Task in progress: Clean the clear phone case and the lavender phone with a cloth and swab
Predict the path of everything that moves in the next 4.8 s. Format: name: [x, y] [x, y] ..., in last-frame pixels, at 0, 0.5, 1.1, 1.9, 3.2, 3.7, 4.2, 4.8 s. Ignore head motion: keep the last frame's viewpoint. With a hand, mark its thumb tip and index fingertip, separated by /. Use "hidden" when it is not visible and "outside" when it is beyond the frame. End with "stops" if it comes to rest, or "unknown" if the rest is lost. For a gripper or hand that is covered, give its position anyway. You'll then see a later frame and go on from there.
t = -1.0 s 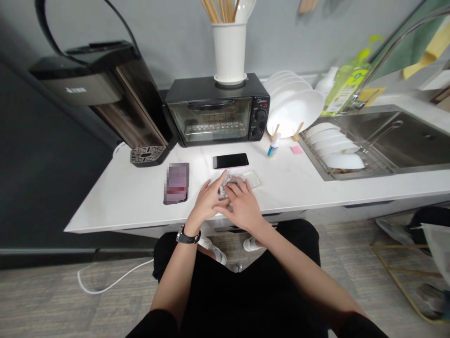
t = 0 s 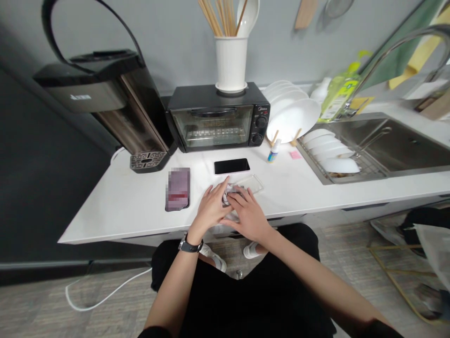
clear phone case: [244, 188] [239, 190] [243, 187] [243, 187] [241, 196] [238, 190] [233, 191] [234, 189]
light grey cleaning cloth: [229, 195] [249, 185] [238, 193] [232, 197] [263, 187] [266, 180] [213, 199] [227, 189]
left hand: [230, 204]/[230, 176] [237, 205]/[233, 176] [237, 205]/[231, 176] [233, 205]/[230, 174] [235, 201]/[235, 199] [230, 197]/[234, 196] [221, 202]/[224, 206] [225, 200]/[228, 204]
right hand: [217, 222]/[222, 199] [245, 199]/[251, 181] [238, 218]/[240, 197] [233, 211]/[228, 204] [268, 188]/[262, 183] [272, 182]/[265, 176] [222, 215]/[208, 208] [236, 204]/[219, 190]

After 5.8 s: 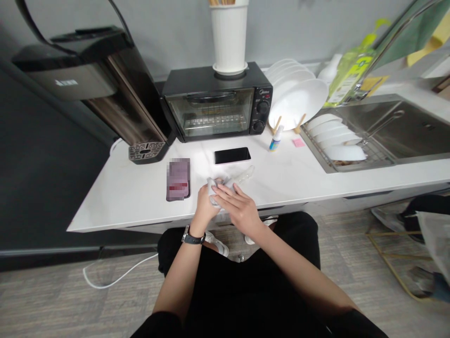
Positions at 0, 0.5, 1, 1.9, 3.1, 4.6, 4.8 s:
light grey cleaning cloth: [217, 188] [238, 175] [234, 175] [252, 169] [247, 169] [246, 170] [249, 167]
left hand: [224, 191]/[226, 192] [228, 188]/[231, 192] [227, 188]/[231, 192] [229, 188]/[234, 189] stops
right hand: [229, 205]/[209, 196] [245, 190]/[230, 175] [246, 189]/[230, 175] [255, 183]/[240, 170] [252, 184]/[237, 168] [255, 184]/[239, 170] [258, 183]/[243, 166]

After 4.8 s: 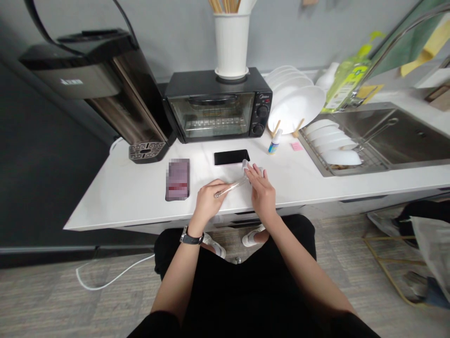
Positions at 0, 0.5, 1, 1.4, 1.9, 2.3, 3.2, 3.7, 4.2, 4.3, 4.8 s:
light grey cleaning cloth: [249, 169] [224, 182] [220, 184] [229, 180] [219, 184] [239, 177] [238, 175] [217, 186] [250, 168] [248, 169] [224, 184]
left hand: [230, 188]/[234, 189] [224, 191]/[226, 195] [223, 192]/[224, 197] [226, 191]/[230, 193] [222, 192]/[225, 197] [227, 191]/[234, 191] [228, 189]/[231, 192] [221, 192]/[221, 196] [231, 189]/[234, 190] [231, 188]/[234, 190] [223, 191]/[225, 197]
right hand: [257, 185]/[243, 168] [241, 196]/[223, 185] [232, 199]/[215, 187] [245, 195]/[228, 183] [233, 201]/[214, 189] [252, 194]/[235, 181] [249, 189]/[233, 176] [223, 203]/[208, 193] [253, 181]/[241, 169] [252, 180]/[240, 168] [235, 197]/[219, 187]

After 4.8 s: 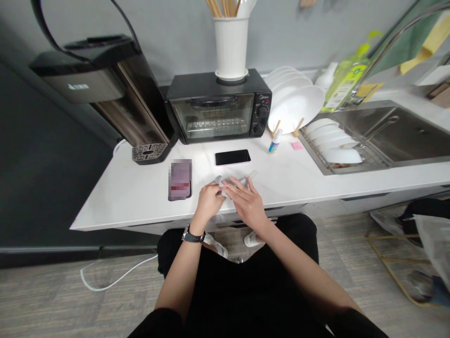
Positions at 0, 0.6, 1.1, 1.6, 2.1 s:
light grey cleaning cloth: [226, 183] [226, 178] [249, 172] [217, 185] [253, 172]
left hand: [224, 191]/[227, 196] [224, 189]/[227, 195] [232, 189]/[237, 189] unknown
right hand: [237, 196]/[221, 186] [230, 192]/[216, 181] [254, 182]/[240, 171] [222, 201]/[206, 193] [263, 175]/[264, 184]

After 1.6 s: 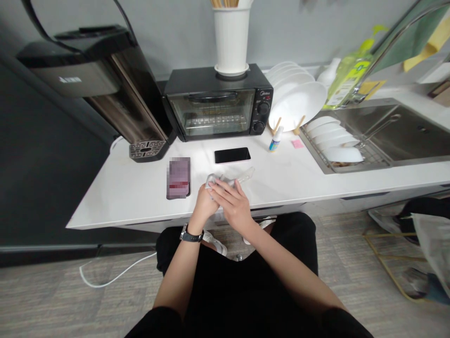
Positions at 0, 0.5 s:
light grey cleaning cloth: [216, 183] [253, 170]
right hand: [222, 200]/[205, 192] [263, 174]/[264, 182]

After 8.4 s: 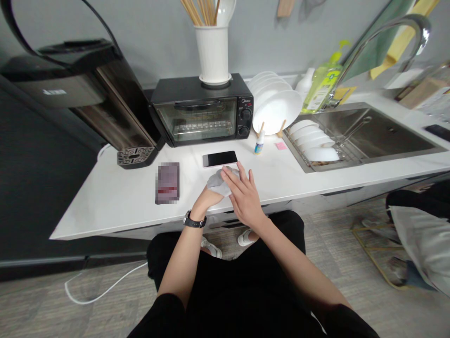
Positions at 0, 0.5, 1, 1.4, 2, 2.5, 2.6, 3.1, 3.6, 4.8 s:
light grey cleaning cloth: [221, 181] [229, 174] [224, 176] [228, 170] [232, 172] [226, 179] [232, 174] [247, 176] [247, 173] [217, 188]
left hand: [232, 182]/[239, 172] [236, 181]/[238, 181] [231, 179]/[236, 173] [234, 180]/[238, 183] [237, 180]/[243, 172] unknown
right hand: [231, 193]/[221, 172] [242, 178]/[238, 160] [237, 189]/[232, 167] [240, 177]/[231, 161] [246, 182]/[242, 163] [239, 190]/[232, 171] [243, 186]/[238, 166] [250, 176]/[254, 188] [246, 184]/[240, 182] [220, 196]/[211, 189]

